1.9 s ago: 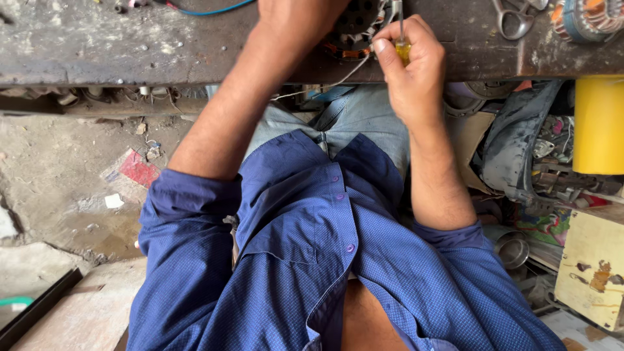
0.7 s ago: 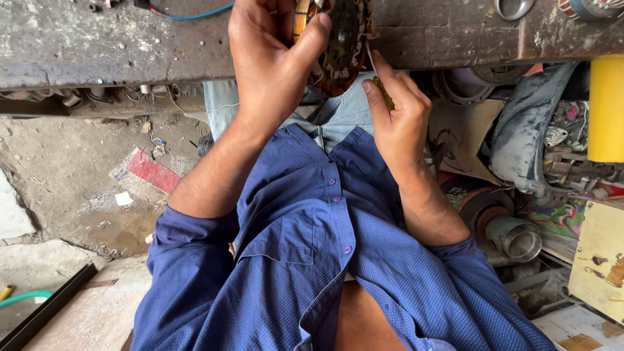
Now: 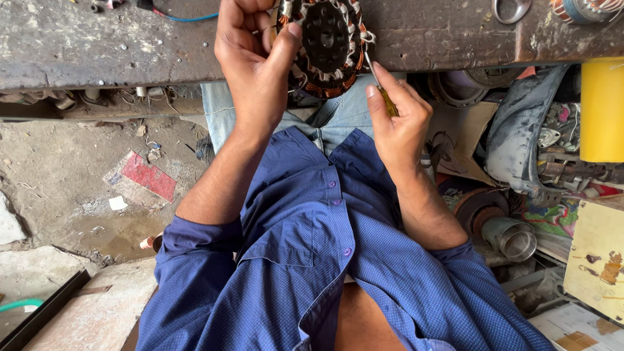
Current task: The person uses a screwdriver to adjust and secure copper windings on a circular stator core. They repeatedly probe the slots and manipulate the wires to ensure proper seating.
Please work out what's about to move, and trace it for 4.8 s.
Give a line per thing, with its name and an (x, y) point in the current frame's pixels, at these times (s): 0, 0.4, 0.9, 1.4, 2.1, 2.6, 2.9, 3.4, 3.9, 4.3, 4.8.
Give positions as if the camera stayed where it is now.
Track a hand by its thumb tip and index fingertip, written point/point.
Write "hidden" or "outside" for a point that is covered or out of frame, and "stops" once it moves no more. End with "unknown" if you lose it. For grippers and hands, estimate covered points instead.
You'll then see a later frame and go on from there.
circular stator with copper windings and white lacing: (327, 41) (326, 45) (322, 45) (337, 43) (332, 44) (321, 45) (323, 32) (300, 20) (303, 17) (297, 9) (299, 13)
small yellow-handled screwdriver: (383, 93) (380, 85) (383, 81) (388, 69) (396, 57) (458, 42) (496, 33) (444, 27) (390, 3) outside outside
left hand: (293, 25)/(276, 5) (294, 30)/(278, 11) (306, 27)/(278, 4) (339, 35)/outside (326, 38)/outside (343, 102)/(337, 64) (310, 92)/(320, 58) (330, 69)/(333, 54) (327, 64)/(327, 51) (323, 68)/(327, 49) (321, 62)/(321, 47)
right hand: (371, 86)/(379, 62) (368, 75)/(374, 48) (369, 73)/(372, 55) (374, 60)/(383, 56) (394, 58)/(403, 45) (434, 44)/(435, 39) (517, 28)/(514, 29) (437, 33)/(444, 22) (400, 10)/(406, 9) outside (305, 5)/outside

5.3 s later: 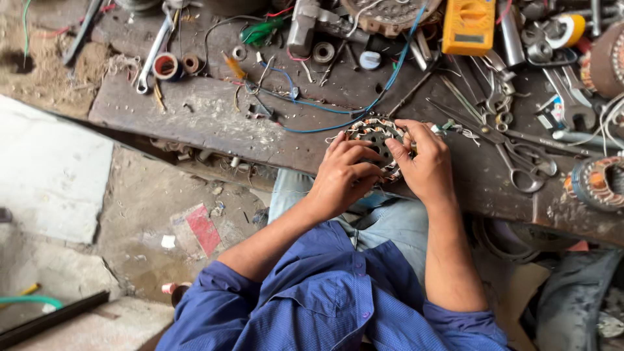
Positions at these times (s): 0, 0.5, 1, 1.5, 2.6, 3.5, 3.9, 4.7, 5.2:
circular stator with copper windings and white lacing: (379, 149) (375, 153) (375, 152) (374, 164) (368, 179) (376, 171) stops
small yellow-handled screwdriver: (409, 144) (405, 152) (408, 154) (411, 157) (417, 162) (414, 158) (412, 155) (415, 156) (415, 159)
left hand: (375, 182)/(380, 173) (373, 184)/(374, 173) (372, 188)/(369, 180) (372, 195)/(374, 189) (363, 208)/(367, 201) (368, 207)/(370, 201) (372, 198)/(374, 194) (368, 202)/(373, 196) (371, 193)/(371, 187)
right hand: (386, 137)/(396, 121) (381, 152)/(401, 152) (380, 152)/(403, 155) (387, 151)/(399, 143) (388, 145)/(401, 155) stops

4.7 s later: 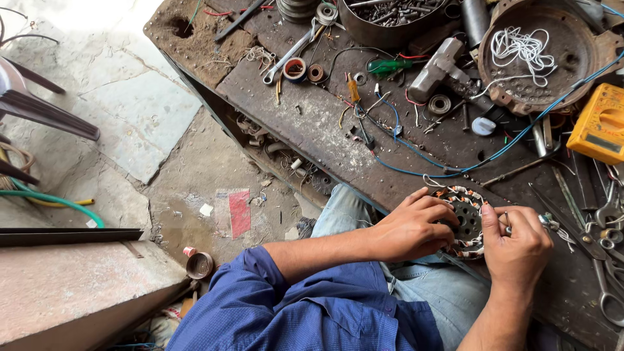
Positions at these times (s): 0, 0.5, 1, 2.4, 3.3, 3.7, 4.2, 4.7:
circular stator with copper windings and white lacing: (460, 221) (461, 219) (463, 215) (467, 219) (466, 218) (465, 222) (464, 226) (473, 235)
small yellow-handled screwdriver: (507, 228) (505, 231) (504, 230) (555, 260) (564, 250) (531, 264) (505, 261) (489, 279)
left hand: (440, 248)/(448, 244) (446, 241)/(450, 235) (448, 236)/(452, 231) (449, 268)/(463, 229) (448, 256)/(469, 233) (438, 256)/(463, 237) (436, 255)/(463, 202) (437, 267)/(470, 211)
right hand: (484, 205)/(493, 220) (480, 207)/(496, 220) (483, 209)/(495, 221) (542, 239)/(557, 243) (526, 241)/(543, 229) (517, 255)/(522, 243) (498, 267)/(508, 256) (476, 283)/(500, 274)

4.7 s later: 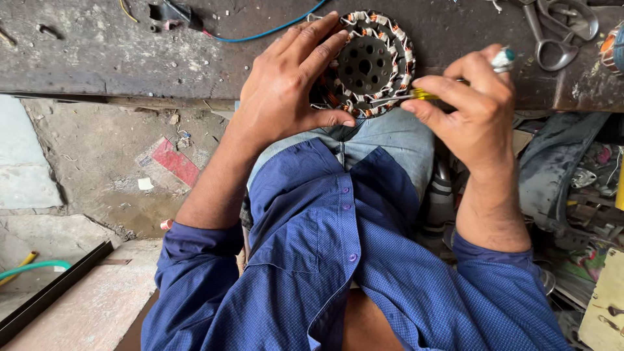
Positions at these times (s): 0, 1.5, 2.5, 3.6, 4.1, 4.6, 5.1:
circular stator with copper windings and white lacing: (364, 65) (367, 64) (358, 59) (355, 58) (358, 57) (349, 64) (343, 55)
small yellow-handled screwdriver: (411, 96) (393, 112) (394, 137) (419, 55) (427, 51) (425, 10) (401, 32)
left hand: (353, 127)/(345, 29) (374, 114)/(353, 19) (347, 106)/(345, 102) (343, 113)/(335, 107) (337, 98)/(327, 92) (334, 106)/(331, 95) (331, 97)/(326, 81)
right hand: (401, 109)/(420, 81) (378, 108)/(401, 106) (381, 141)/(401, 132) (400, 46)/(421, 48) (411, 51)/(431, 52) (411, 20)/(418, 27) (385, 48)/(403, 48)

